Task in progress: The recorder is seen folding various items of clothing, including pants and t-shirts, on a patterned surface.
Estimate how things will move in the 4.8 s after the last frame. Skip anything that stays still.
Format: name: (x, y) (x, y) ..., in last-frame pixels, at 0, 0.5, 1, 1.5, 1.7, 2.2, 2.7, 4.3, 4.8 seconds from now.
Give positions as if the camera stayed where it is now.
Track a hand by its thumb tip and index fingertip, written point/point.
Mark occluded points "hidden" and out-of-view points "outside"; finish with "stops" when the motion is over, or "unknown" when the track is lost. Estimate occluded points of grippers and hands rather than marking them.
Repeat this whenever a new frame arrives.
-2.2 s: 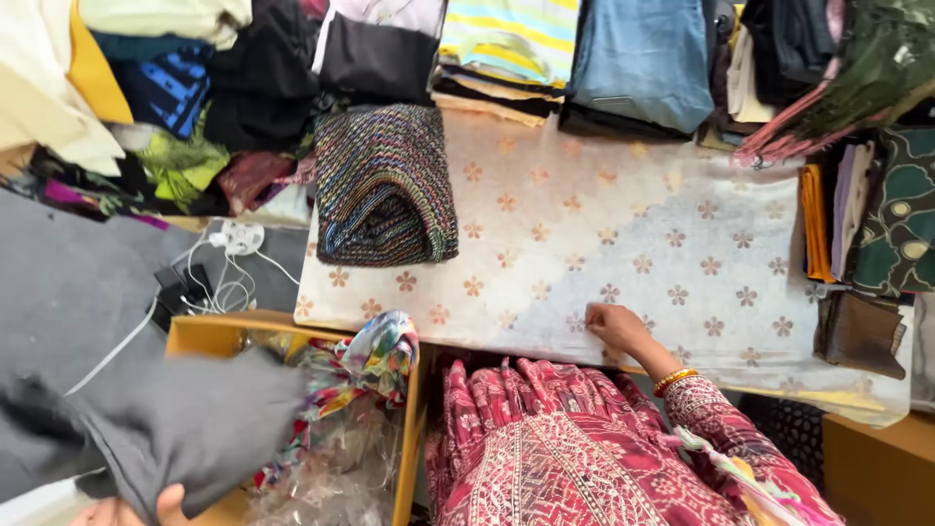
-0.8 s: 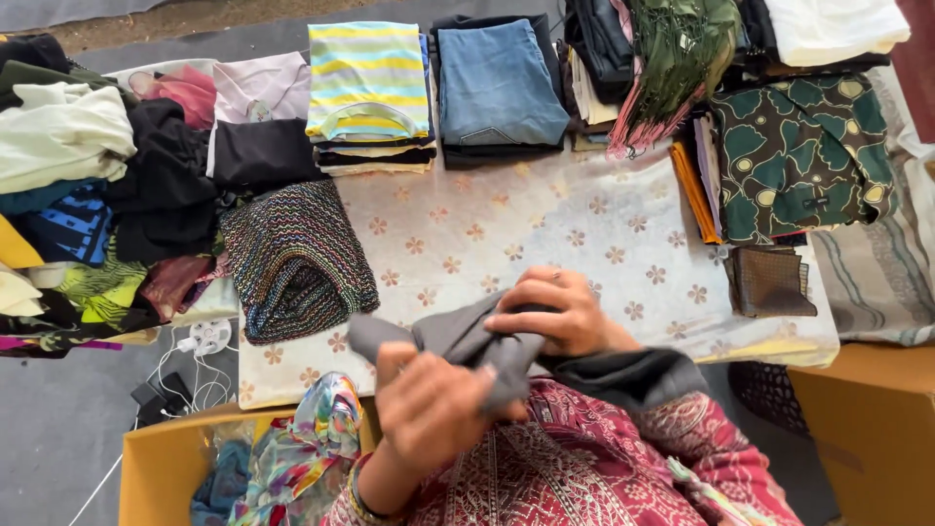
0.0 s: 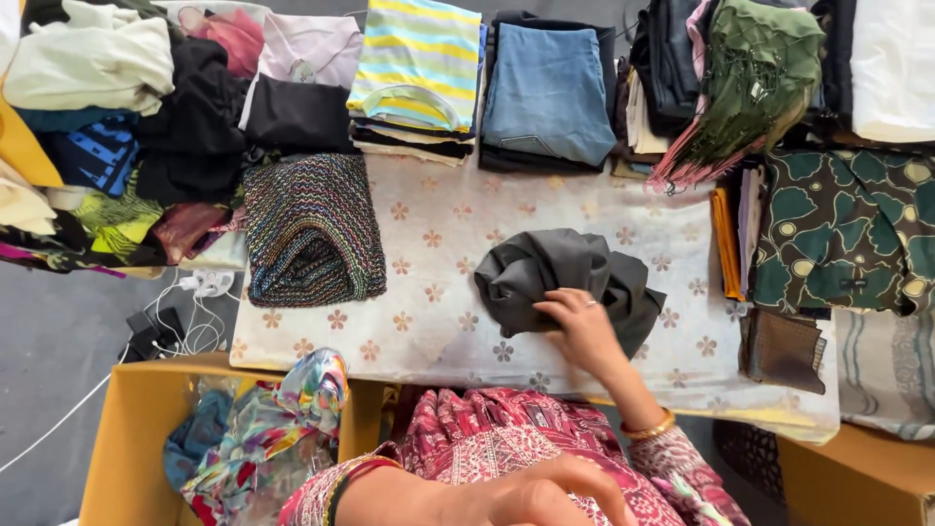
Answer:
dark gray trousers: (567, 281) (559, 263) (539, 239) (508, 271) (510, 280) (462, 207) (446, 255) (395, 231) (391, 251)
left hand: outside (443, 341)/(445, 339) (492, 314)/(459, 237) (420, 292)/(422, 276) (430, 295)/(440, 285) (329, 298)/(349, 290) (348, 292)/(353, 286) unknown
right hand: (550, 337)/(538, 303) (519, 295)/(511, 273) (534, 220)/(540, 197) (497, 285)/(526, 250) (523, 262)/(529, 252) (577, 106)/(602, 60) (581, 312)/(611, 266) (680, 303)/(671, 306) (613, 314)/(625, 304)

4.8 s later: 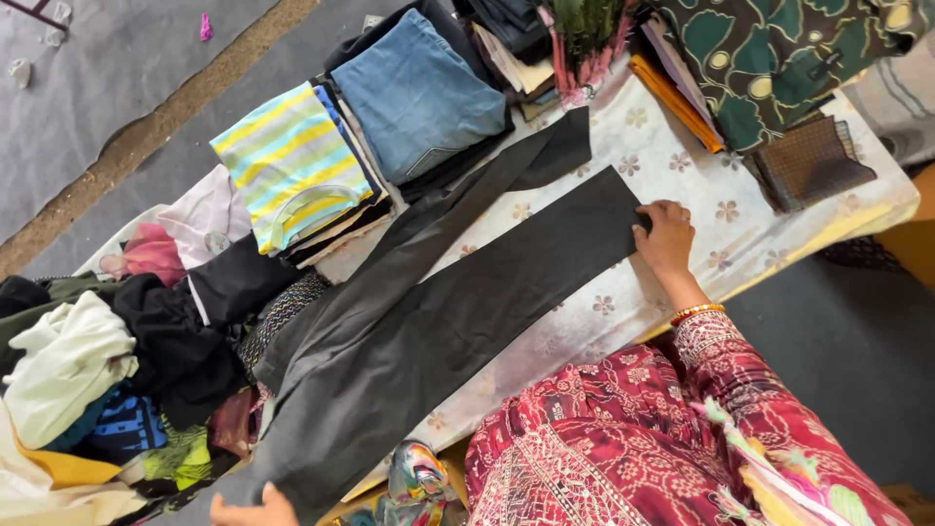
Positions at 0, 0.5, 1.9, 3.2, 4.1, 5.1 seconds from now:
dark gray trousers: (409, 324) (412, 295) (420, 314) (432, 312) (432, 295) (414, 333)
right hand: (633, 227)/(636, 210) (549, 144)/(543, 134) (557, 236)/(553, 209) (591, 143)/(584, 140) (639, 87)/(616, 88) (602, 217)/(612, 200)

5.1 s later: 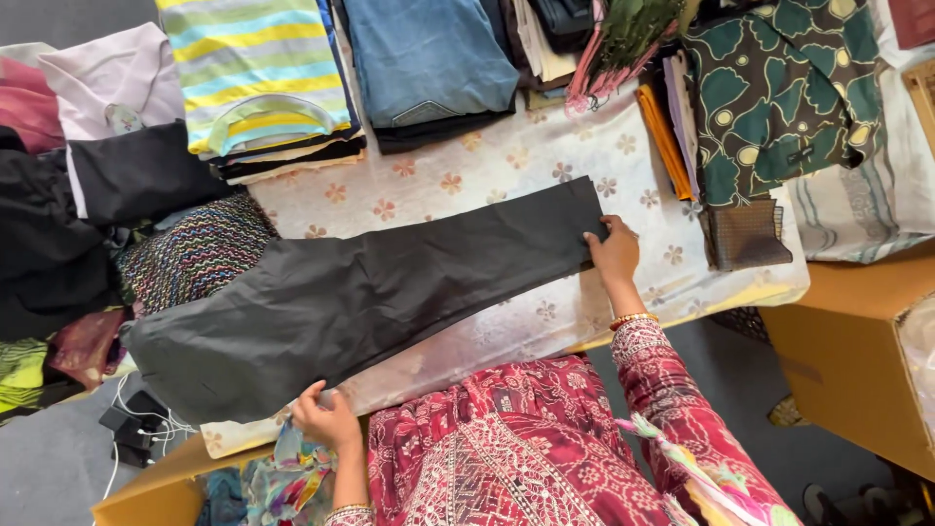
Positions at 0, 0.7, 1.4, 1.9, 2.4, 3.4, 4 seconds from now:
dark gray trousers: (365, 300) (384, 304) (478, 321) (427, 251) (568, 233) (497, 266) (509, 260)
left hand: (332, 393)/(322, 386) (354, 390)/(340, 393) (245, 436)/(258, 394) (81, 427)/(87, 404) (397, 351)/(397, 341) (439, 314)/(431, 298) (419, 323)/(394, 315)
right hand: (589, 234)/(603, 220) (588, 240)/(591, 237) (672, 385)/(643, 299) unknown

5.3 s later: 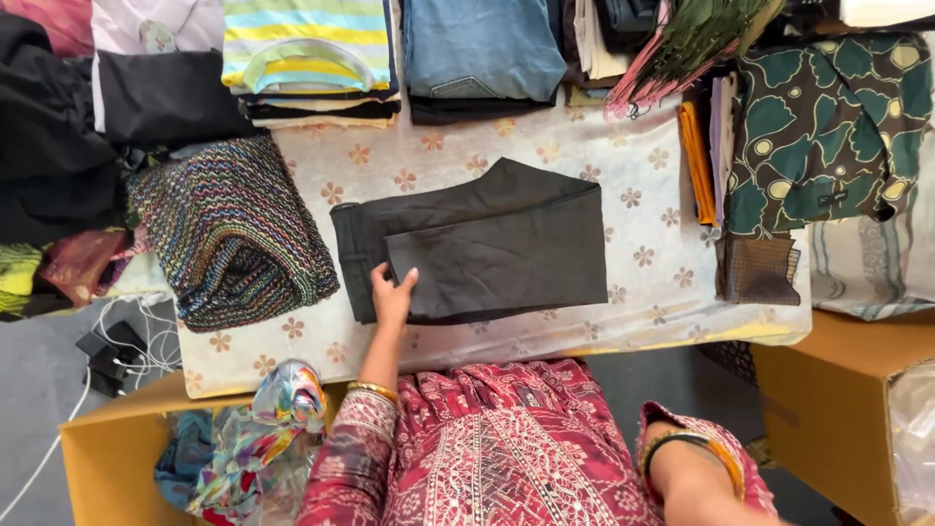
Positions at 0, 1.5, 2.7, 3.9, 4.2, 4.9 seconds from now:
dark gray trousers: (475, 245) (458, 258) (482, 248) (487, 247) (488, 245) (486, 253)
left hand: (416, 274)/(385, 262) (375, 314)/(357, 287) (630, 267)/(629, 237) (653, 273)/(653, 240) (649, 275)/(648, 238) (616, 283)/(614, 245)
right hand: (594, 343)/(607, 320) (588, 313)/(586, 304) (605, 309)/(611, 299) (632, 304)/(634, 305) (608, 305)/(618, 310) (531, 314)/(535, 291)

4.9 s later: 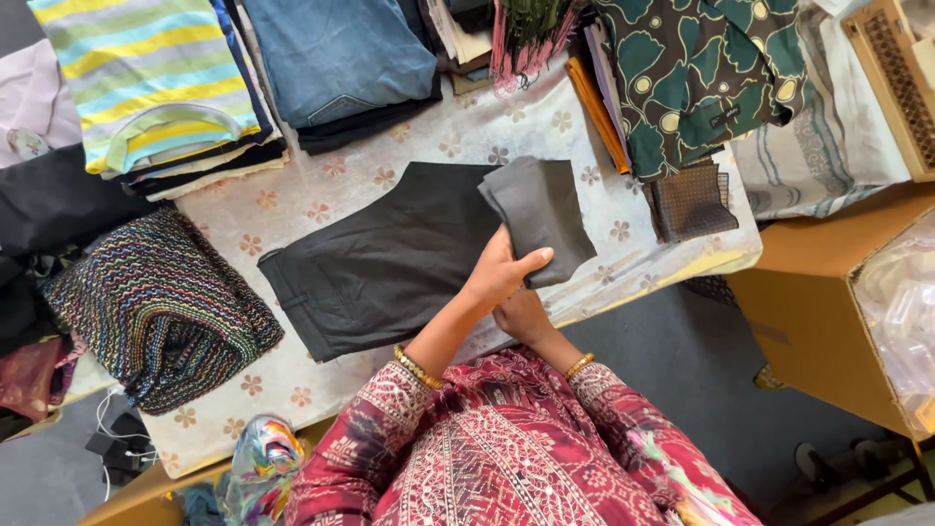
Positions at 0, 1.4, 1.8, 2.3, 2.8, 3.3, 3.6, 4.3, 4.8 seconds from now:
dark gray trousers: (424, 256) (417, 263) (419, 256) (413, 258) (413, 262) (422, 257) (450, 227) (389, 248) (358, 249)
left hand: (548, 250)/(539, 212) (355, 318)/(332, 301) (430, 301)/(411, 270) (366, 302)/(335, 278) (362, 301)/(327, 278) (343, 300)/(322, 287) (350, 285)/(320, 271) (364, 271)/(355, 253) (325, 279)/(305, 263)
right hand: (492, 298)/(488, 276) (472, 296)/(465, 263) (459, 278)/(451, 243) (488, 241)/(492, 204) (497, 239)/(506, 199) (534, 217)/(542, 205) (565, 202)/(580, 188) (371, 334)/(359, 293) (374, 322)/(365, 275)

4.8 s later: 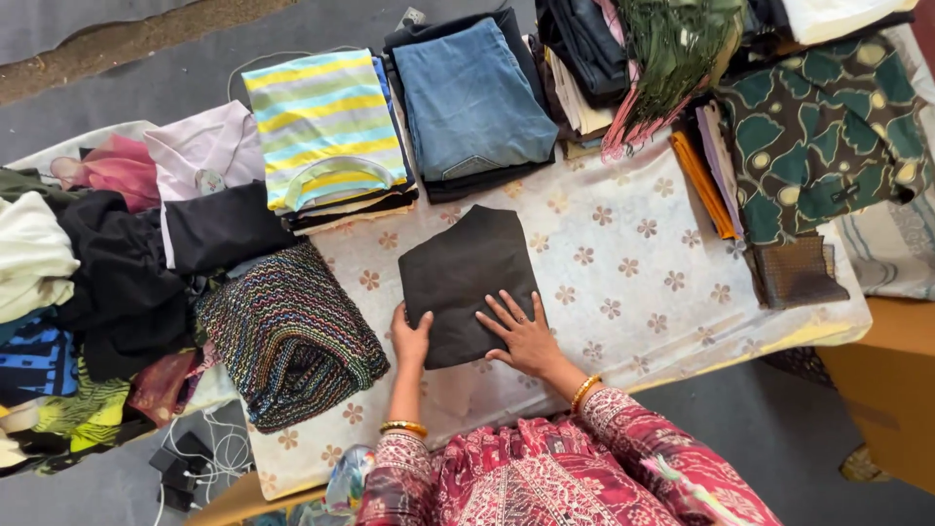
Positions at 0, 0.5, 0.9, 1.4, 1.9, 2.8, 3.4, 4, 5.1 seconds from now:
dark gray trousers: (467, 288) (468, 285) (529, 251) (530, 285) (531, 282) (525, 277) (521, 271) (522, 274) (535, 279)
left hand: (432, 315)/(411, 299) (453, 302)/(446, 289) (516, 312)/(530, 278) (488, 311)/(469, 299) (484, 300)/(467, 302) (513, 263)/(511, 234) (514, 258)/(491, 221) (513, 267)/(495, 233) (485, 309)/(462, 299)
right hand: (485, 356)/(479, 312) (502, 338)/(503, 295) (598, 306)/(607, 282) (582, 300)/(591, 282) (573, 302)/(593, 269) (522, 270)/(521, 235) (526, 261)/(534, 223) (531, 280)/(532, 243) (586, 298)/(601, 276)

